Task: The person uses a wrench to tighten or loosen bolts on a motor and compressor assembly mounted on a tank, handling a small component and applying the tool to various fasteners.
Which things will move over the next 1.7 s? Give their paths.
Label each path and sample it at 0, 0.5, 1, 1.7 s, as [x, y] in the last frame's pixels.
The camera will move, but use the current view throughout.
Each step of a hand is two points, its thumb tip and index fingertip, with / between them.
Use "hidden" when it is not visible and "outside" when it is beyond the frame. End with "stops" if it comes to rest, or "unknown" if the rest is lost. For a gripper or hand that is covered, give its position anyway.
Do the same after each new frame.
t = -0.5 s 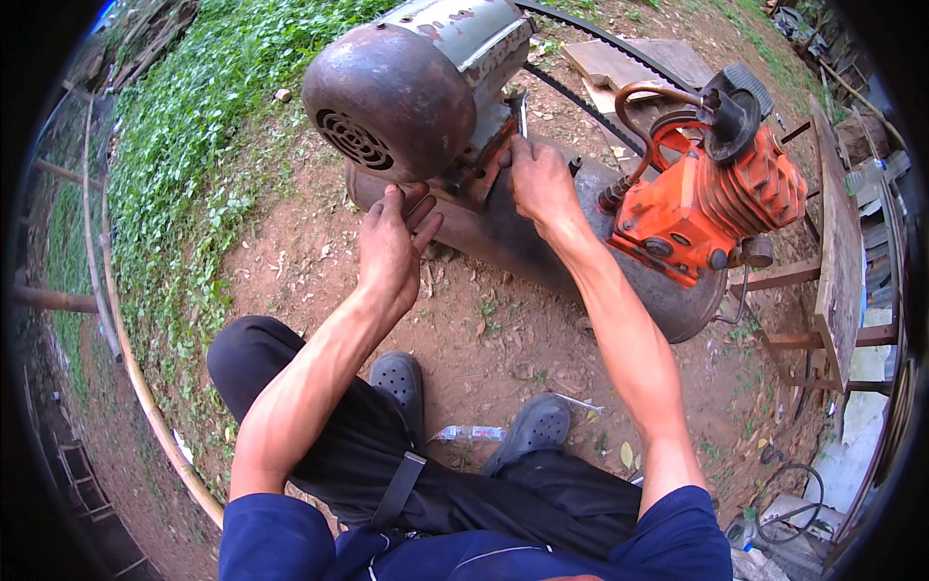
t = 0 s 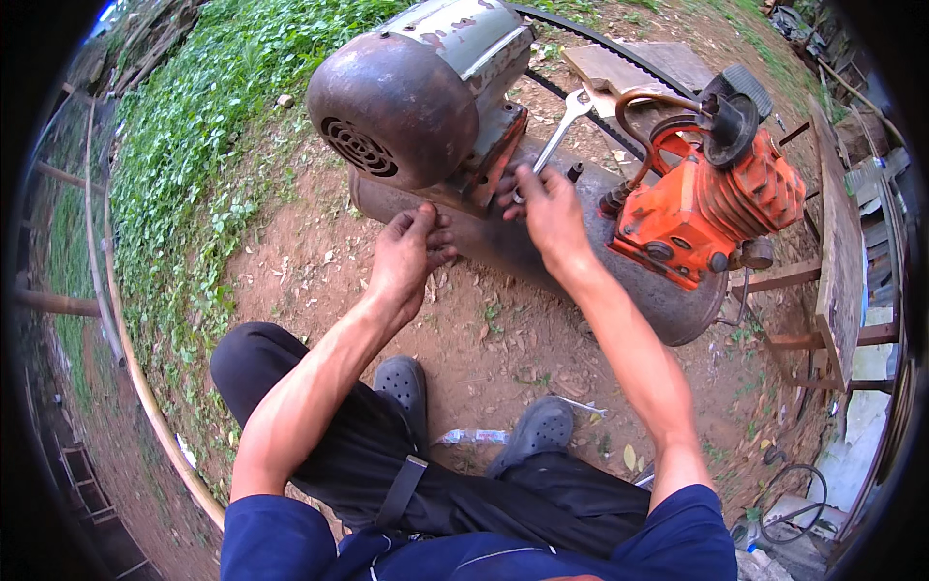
silver combination wrench: [552, 145] [458, 245] [378, 227] [393, 222]
left hand: [424, 203]/[436, 209] [471, 250]/[445, 253] [395, 190]/[396, 231] [411, 186]/[401, 238]
right hand: [523, 163]/[506, 177] [458, 285]/[460, 277] [534, 101]/[539, 104] [490, 99]/[481, 96]

